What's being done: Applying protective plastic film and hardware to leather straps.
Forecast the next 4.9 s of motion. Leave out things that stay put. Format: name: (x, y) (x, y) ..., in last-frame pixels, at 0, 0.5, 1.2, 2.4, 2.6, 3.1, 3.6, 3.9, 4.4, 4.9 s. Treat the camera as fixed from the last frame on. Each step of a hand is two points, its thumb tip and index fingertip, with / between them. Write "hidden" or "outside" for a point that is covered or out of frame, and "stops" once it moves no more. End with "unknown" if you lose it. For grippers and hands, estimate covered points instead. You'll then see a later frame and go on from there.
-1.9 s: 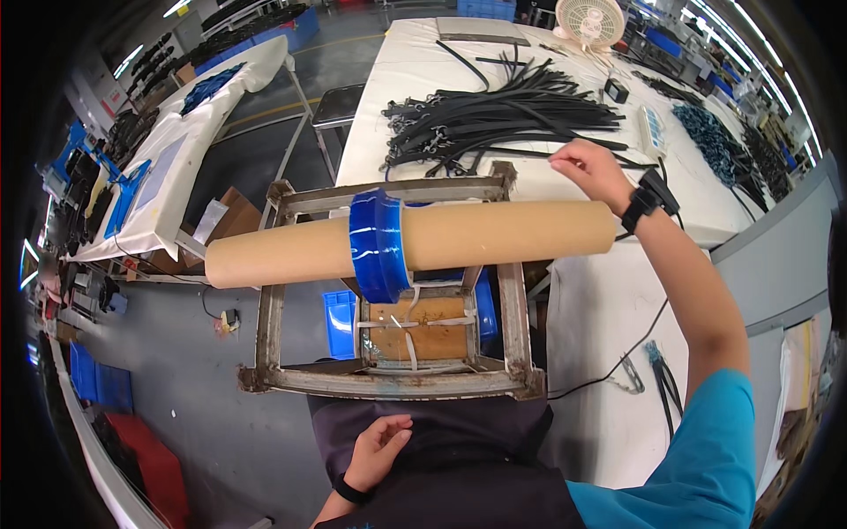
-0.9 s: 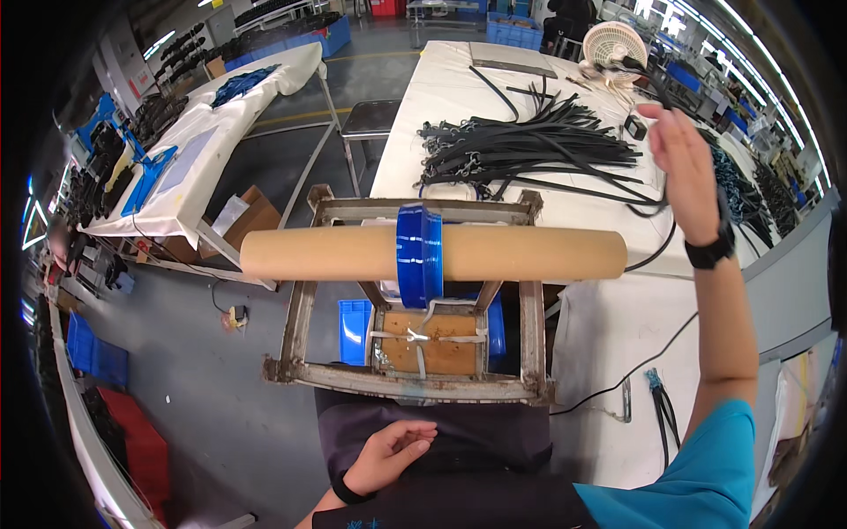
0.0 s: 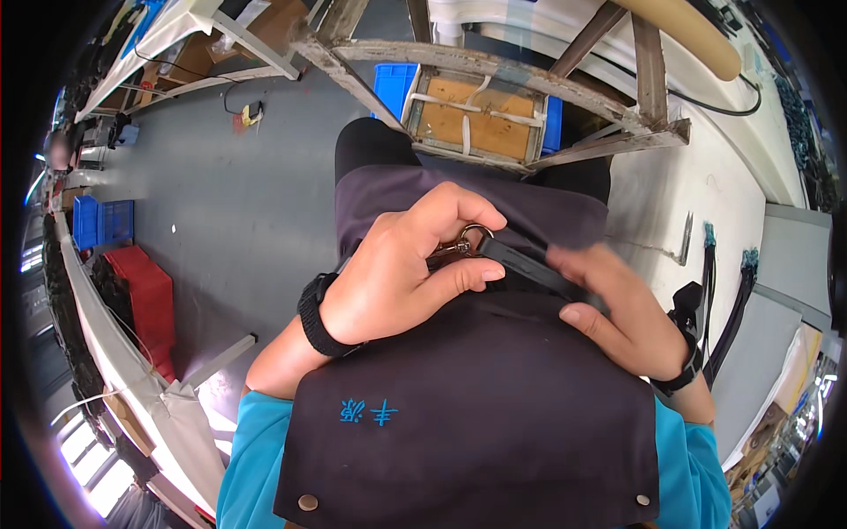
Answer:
black leather strap with metal clasp: (519, 262) (520, 264) (547, 233) (517, 207) (517, 207) (514, 229) (512, 229) (527, 221) (518, 216) (532, 221)
clear blue-tinted protective film strip: (513, 66) (513, 66) (513, 66) (505, 153) (501, 155) (502, 162) (519, 159) (527, 139) (521, 157) (524, 148)
left hand: (484, 268)/(490, 224) (486, 279)/(510, 239) (452, 148)/(451, 127) (475, 238)/(475, 207) (475, 234)/(477, 217) (490, 213)/(479, 201) (503, 179)/(507, 172) (516, 180)/(518, 183) (503, 203)/(505, 197) (513, 184)/(518, 184)
right hand: (567, 315)/(561, 263) (501, 282)/(512, 225) (526, 247)/(538, 220) (510, 216)/(511, 191) (508, 215)/(510, 191) (512, 237)/(512, 214) (515, 244)/(524, 223) (534, 234)/(539, 222) (522, 226)/(527, 231) (532, 236)/(541, 214)

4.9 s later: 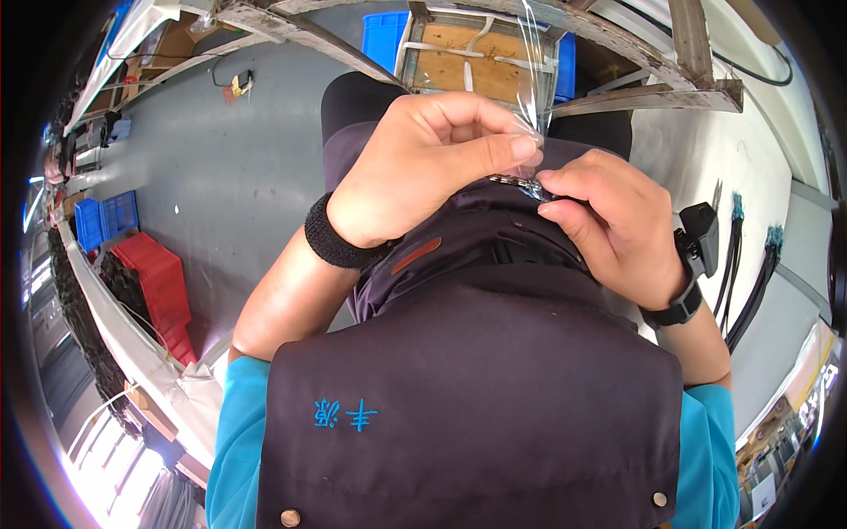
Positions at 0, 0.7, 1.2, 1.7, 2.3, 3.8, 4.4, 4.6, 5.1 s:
black leather strap with metal clasp: (545, 194) (540, 198) (551, 196) (540, 188) (535, 220) (526, 229) (554, 221) (554, 212) (559, 271)
metal thread snips: (716, 198) (716, 198) (716, 198) (716, 198) (716, 198) (493, 173) (723, 193) (720, 204) (720, 204)
clear blue-tinted protective film strip: (533, 99) (526, 129) (537, 104) (493, 113) (524, 109) (496, 120) outside stops
left hand: (520, 147)/(527, 146) (513, 168)/(517, 162) (514, 196)/(522, 152) (492, 180)/(493, 153) (504, 215)/(511, 186) (477, 208)/(476, 189) (500, 197)/(502, 173) (506, 183)/(503, 166) (512, 274)/(505, 222)
right hand: (546, 212)/(558, 186) (534, 215)/(545, 182) (549, 170)/(562, 204) (534, 207)/(542, 161) (541, 209)/(546, 238) (520, 174)/(511, 193) (718, 185)/(732, 181) (570, 225)/(581, 172) (557, 233)/(536, 262)

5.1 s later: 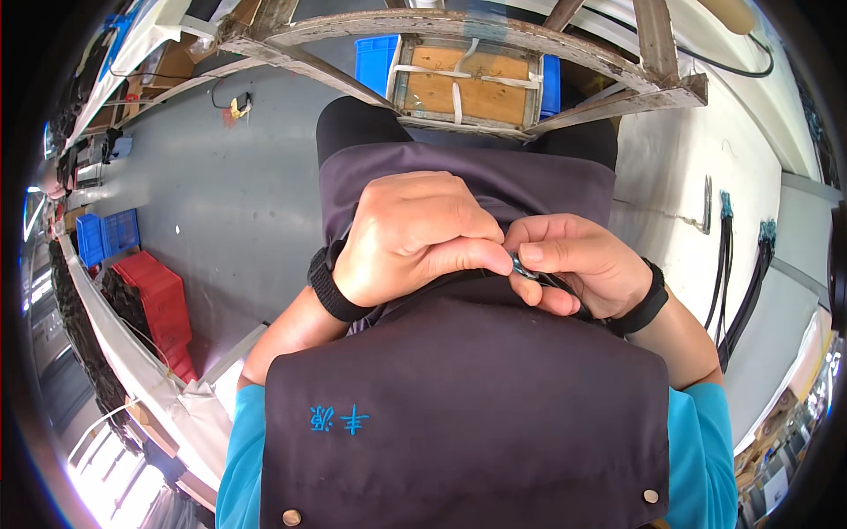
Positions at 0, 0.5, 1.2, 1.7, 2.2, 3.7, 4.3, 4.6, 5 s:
black leather strap with metal clasp: (537, 274) (581, 259) (821, 359) (723, 239) (719, 255) (718, 230) (722, 212) (724, 250) (724, 250)
left hand: (494, 279)/(485, 231) (531, 203)/(533, 228) (462, 160)/(479, 162) (452, 183)/(463, 181) (465, 180)/(476, 177) (463, 181)/(471, 179) (470, 180)/(478, 179) (465, 184)/(475, 183) (460, 168)/(469, 166)
right hand: (533, 238)/(515, 267) (569, 272)/(575, 234) unknown

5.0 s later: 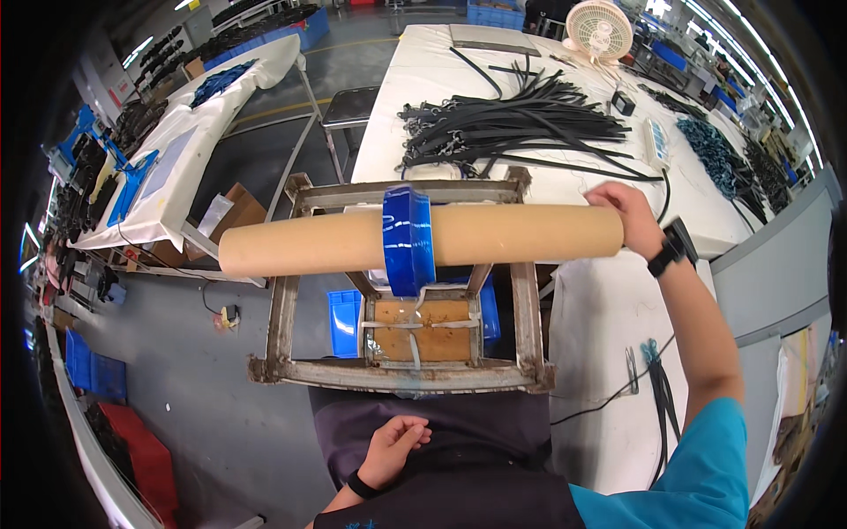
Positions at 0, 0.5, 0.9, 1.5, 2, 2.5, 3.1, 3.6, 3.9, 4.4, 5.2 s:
black leather strap with metal clasp: hidden (484, 133) (620, 76) (801, 347) (449, 498) (435, 492) (431, 479) (440, 479) (436, 491) (436, 489) (443, 488)
left hand: (418, 427)/(425, 422) (411, 418)/(416, 417) (409, 415)/(415, 414) (429, 444)/(437, 432) (411, 490)/(438, 485) (413, 486)/(413, 493) (407, 477)/(411, 485) (384, 476)/(401, 490) (393, 482)/(407, 493) (396, 490)/(406, 501) (403, 488)/(417, 500)
right hand: (594, 200)/(591, 200) (482, 142)/(481, 132) (619, 25)/(609, 35) unknown

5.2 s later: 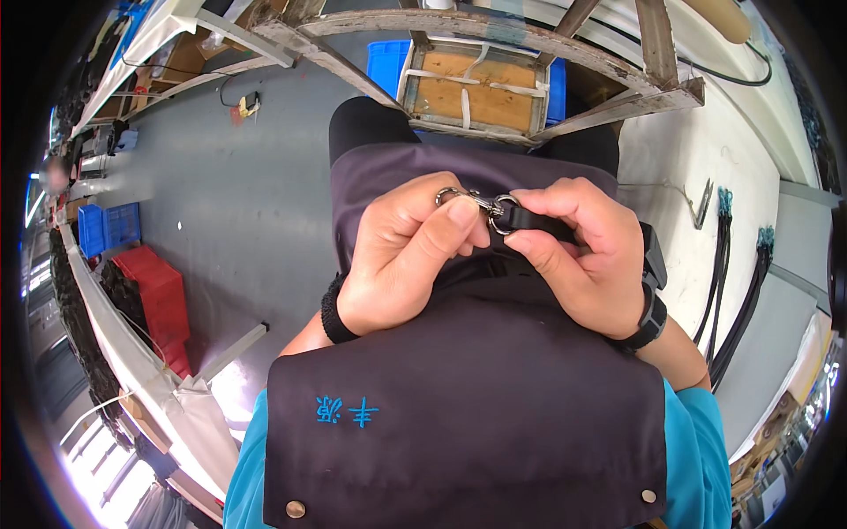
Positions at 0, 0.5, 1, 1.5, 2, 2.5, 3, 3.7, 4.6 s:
black leather strap with metal clasp: (529, 220) (573, 180) (538, 162) (535, 162) (534, 158) (538, 160) (533, 176) (534, 200) (517, 183)
clear blue-tinted protective film strip: (507, 26) (507, 26) (512, 92) (504, 106) (511, 98) (518, 103) (514, 103) (515, 118) (510, 124)
left hand: (465, 201)/(477, 242) (466, 110)/(448, 78) (500, 180)/(506, 170) (486, 195)/(464, 178) (496, 179)/(501, 175) (479, 216)/(470, 176) (502, 179)/(495, 168) (511, 151)/(510, 139) (502, 168)/(503, 160)
right hand: (514, 239)/(524, 203) (555, 196)/(565, 169) (523, 175)/(528, 143) (524, 175)/(526, 146) (526, 169)/(528, 143) (525, 174)/(528, 153) (521, 188)/(526, 162) (521, 215)/(534, 184) (525, 183)/(532, 163)

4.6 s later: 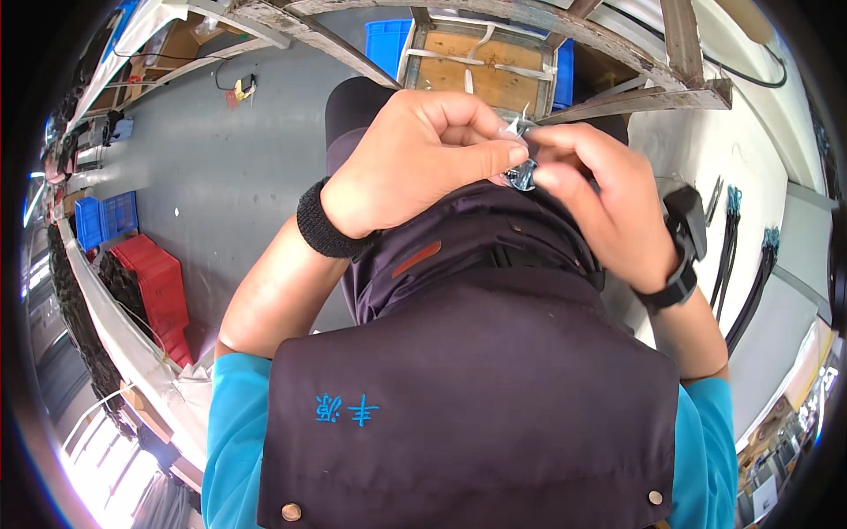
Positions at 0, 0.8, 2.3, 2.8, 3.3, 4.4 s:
black leather strap with metal clasp: (527, 176) (534, 180) (545, 190) (537, 190) (545, 180) (517, 216)
clear blue-tinted protective film strip: (521, 112) (530, 96) (521, 92) (522, 115) (514, 97) (467, 125)
left hand: (512, 159)/(513, 150) (521, 153)/(528, 132) (506, 137)/(518, 142) (501, 185)/(506, 152) (491, 191)/(498, 149) (457, 199)/(460, 171)
right hand: (536, 177)/(544, 155) (543, 172)/(561, 196) (547, 205)/(546, 161) (542, 179)/(558, 207) (532, 194)/(534, 161) (654, 164)/(666, 157)

